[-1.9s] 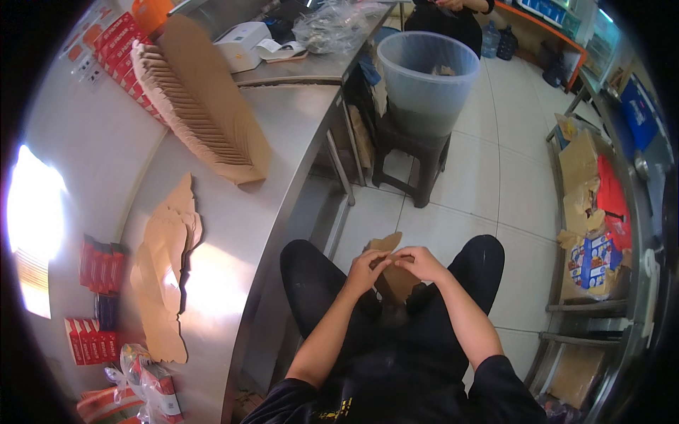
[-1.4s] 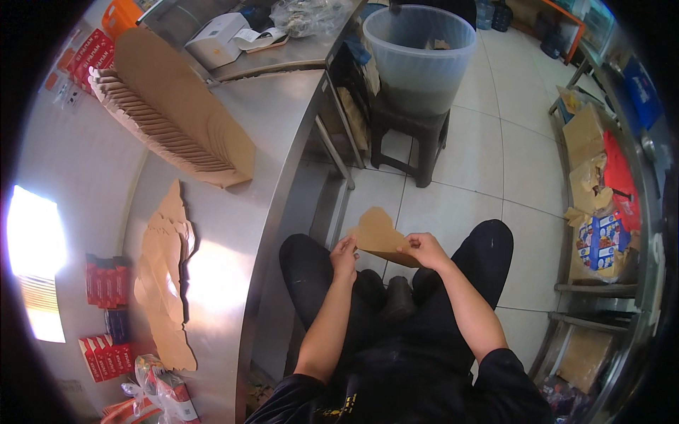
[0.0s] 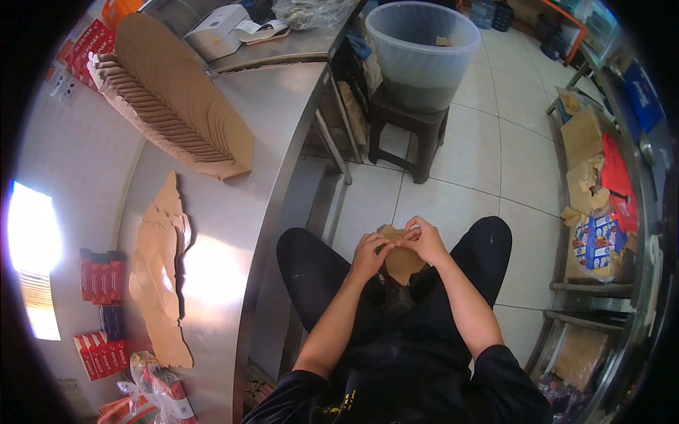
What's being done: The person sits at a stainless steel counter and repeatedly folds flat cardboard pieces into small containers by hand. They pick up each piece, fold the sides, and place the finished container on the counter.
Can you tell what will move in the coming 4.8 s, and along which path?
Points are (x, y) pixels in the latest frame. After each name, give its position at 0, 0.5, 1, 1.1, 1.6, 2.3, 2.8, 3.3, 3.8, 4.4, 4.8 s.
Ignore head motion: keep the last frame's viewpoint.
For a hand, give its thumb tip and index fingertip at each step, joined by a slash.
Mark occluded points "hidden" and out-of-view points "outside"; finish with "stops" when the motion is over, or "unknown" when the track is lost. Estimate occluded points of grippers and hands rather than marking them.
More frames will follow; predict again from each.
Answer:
brown cardboard container blank: (400, 257) (378, 230) (397, 224) (394, 224) (396, 244) (389, 246) (389, 249) (387, 252) (378, 241) (382, 225) (381, 227)
left hand: (391, 247)/(387, 239) (350, 231)/(351, 231) (390, 243)/(390, 242) (390, 244)/(391, 244) (387, 239)/(381, 230) (386, 239)/(389, 233) (386, 241)/(390, 235) (381, 243)/(387, 235) (361, 228)/(376, 225) (379, 233)/(382, 229) (369, 231)/(381, 225)
right hand: (398, 241)/(402, 233) (408, 240)/(407, 229) (420, 214)/(419, 202) (416, 216)/(415, 207) (411, 222)/(411, 217) (394, 231)/(402, 226) (396, 231)/(400, 230) (398, 236)/(400, 234) (390, 252)/(395, 234) (395, 238)/(400, 239) (394, 233)/(403, 221)

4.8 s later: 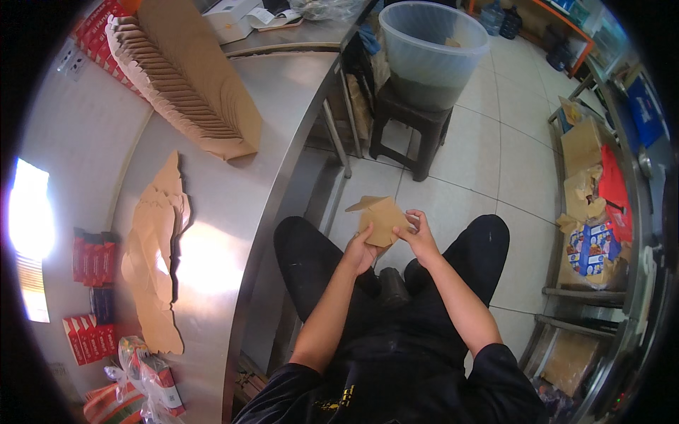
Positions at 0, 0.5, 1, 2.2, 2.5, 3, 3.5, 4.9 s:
brown cardboard container blank: (382, 219) (375, 229) (394, 242) (375, 222) (377, 222) (379, 229) (387, 247) (384, 252)
left hand: (370, 222)/(381, 217) (373, 232)/(383, 225) (400, 266)/(401, 258) (377, 229)/(378, 224) (371, 224)/(378, 222) (370, 228)/(382, 223) (382, 239)/(388, 239) (384, 243)/(389, 235)
right hand: (395, 226)/(403, 214) (387, 236)/(398, 222) (400, 223)/(401, 208) (387, 234)/(395, 234) (392, 232)/(400, 234) (390, 231)/(397, 217) (387, 235)/(398, 214) (390, 231)/(395, 227)

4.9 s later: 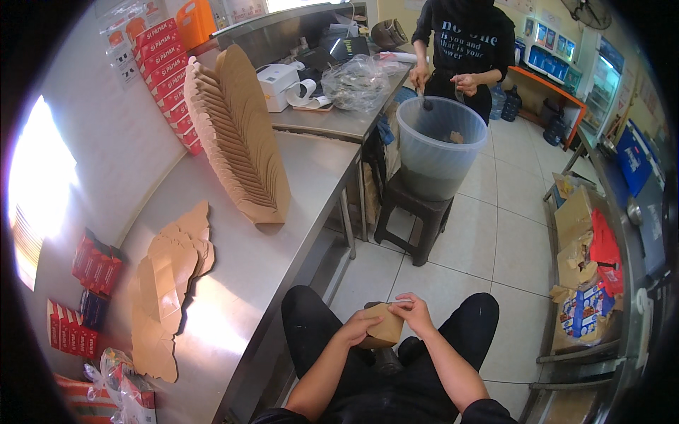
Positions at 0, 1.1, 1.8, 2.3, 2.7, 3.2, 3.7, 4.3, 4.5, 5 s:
brown cardboard container blank: (382, 325) (386, 328) (386, 335) (390, 307) (392, 299) (405, 308) (409, 282) (565, 249) (542, 270) (527, 301)
stack of nested cardboard containers: (238, 138) (238, 138) (238, 138) (238, 138) (238, 138) (238, 138) (242, 134) (436, 274) (434, 281) (453, 308)
left hand: (383, 317)/(388, 311) (380, 318)/(388, 313) (384, 321)/(390, 321) (373, 302)/(369, 306) (393, 319)/(384, 303) (392, 335)/(394, 321) (264, 159)/(208, 149) (406, 312)/(405, 270) (404, 320)/(402, 279) (395, 352)/(400, 291)
right hand: (389, 307)/(394, 304) (397, 315)/(394, 311) (389, 341)/(397, 325) (394, 307)/(406, 301) (397, 301)/(407, 296) (411, 294)/(405, 293) (412, 295)/(412, 289) (558, 289)/(562, 280) (537, 303)/(539, 299) (540, 325)/(507, 305)

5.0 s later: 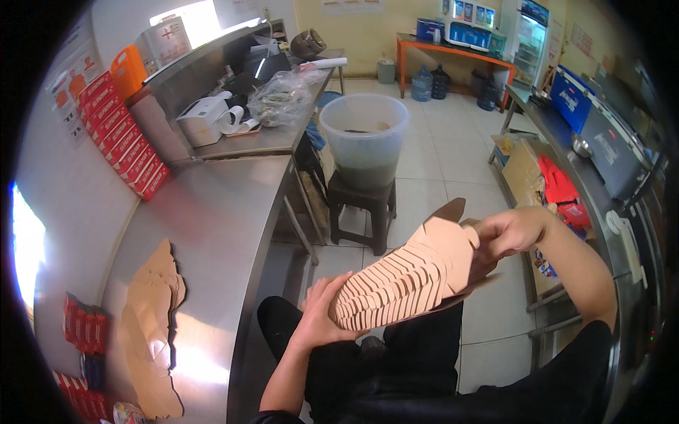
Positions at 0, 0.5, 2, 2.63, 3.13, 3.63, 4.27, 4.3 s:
brown cardboard container blank: (463, 246) (489, 309) hidden hidden hidden hidden hidden hidden
stack of nested cardboard containers: (405, 278) (425, 330) (410, 332) (373, 274) (168, 181) stops
left hand: (363, 331)/(348, 274) (372, 374)/(380, 319) (368, 364)/(378, 312) (346, 341)/(316, 278) (200, 195)/(151, 207) (178, 292)/(152, 286) (152, 323)/(150, 328) (151, 322)/(149, 328)
right hand: (484, 263)/(445, 256) (456, 337)/(436, 325) (430, 332)/(422, 322) (483, 203)/(478, 202) (386, 299)/(381, 291) (391, 308)/(389, 304) stops

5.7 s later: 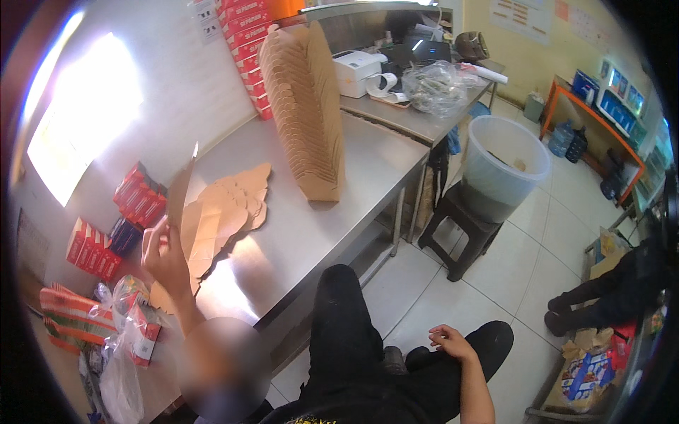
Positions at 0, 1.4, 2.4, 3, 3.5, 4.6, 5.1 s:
brown cardboard container blank: (176, 217) (416, 335) (430, 334) (432, 342) (426, 306) (413, 303) (418, 336)
left hand: (171, 225)/(167, 218) (419, 315)/(428, 307) (427, 322)/(419, 307) (426, 320)/(425, 304) (401, 291)/(399, 290) (390, 294)/(380, 282) (417, 329)/(416, 321)
right hand: (430, 338)/(429, 333) (440, 299)/(447, 296) (459, 312)/(433, 310) (447, 339)/(445, 322) (429, 325)/(431, 319) (422, 329)/(426, 330) (423, 329)/(430, 324)

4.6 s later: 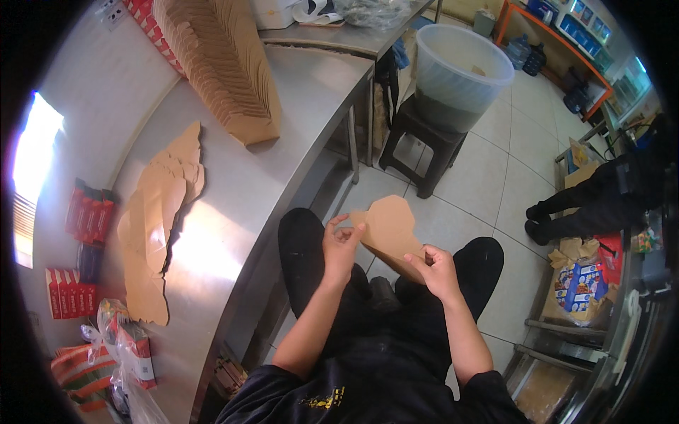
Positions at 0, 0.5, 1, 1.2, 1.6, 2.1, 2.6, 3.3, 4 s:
brown cardboard container blank: (390, 233) (404, 269) (389, 236) (389, 241) (399, 250) (393, 230) (405, 248) (388, 216) (387, 222)
left hand: (363, 227)/(348, 215) (401, 260)/(398, 251) (358, 225)/(358, 225) (364, 229)/(356, 225) (398, 256)/(397, 246) (365, 225)/(365, 225) (398, 245)/(398, 239) (358, 216)/(359, 216) (363, 217)/(368, 213)
right hand: (406, 259)/(411, 259) (407, 258)/(414, 252) (405, 262)/(417, 253) (408, 261)/(412, 260) (406, 258)/(409, 252) (407, 249)/(413, 242) (409, 244)/(412, 234) (431, 222)/(439, 214) (401, 240)/(402, 234)

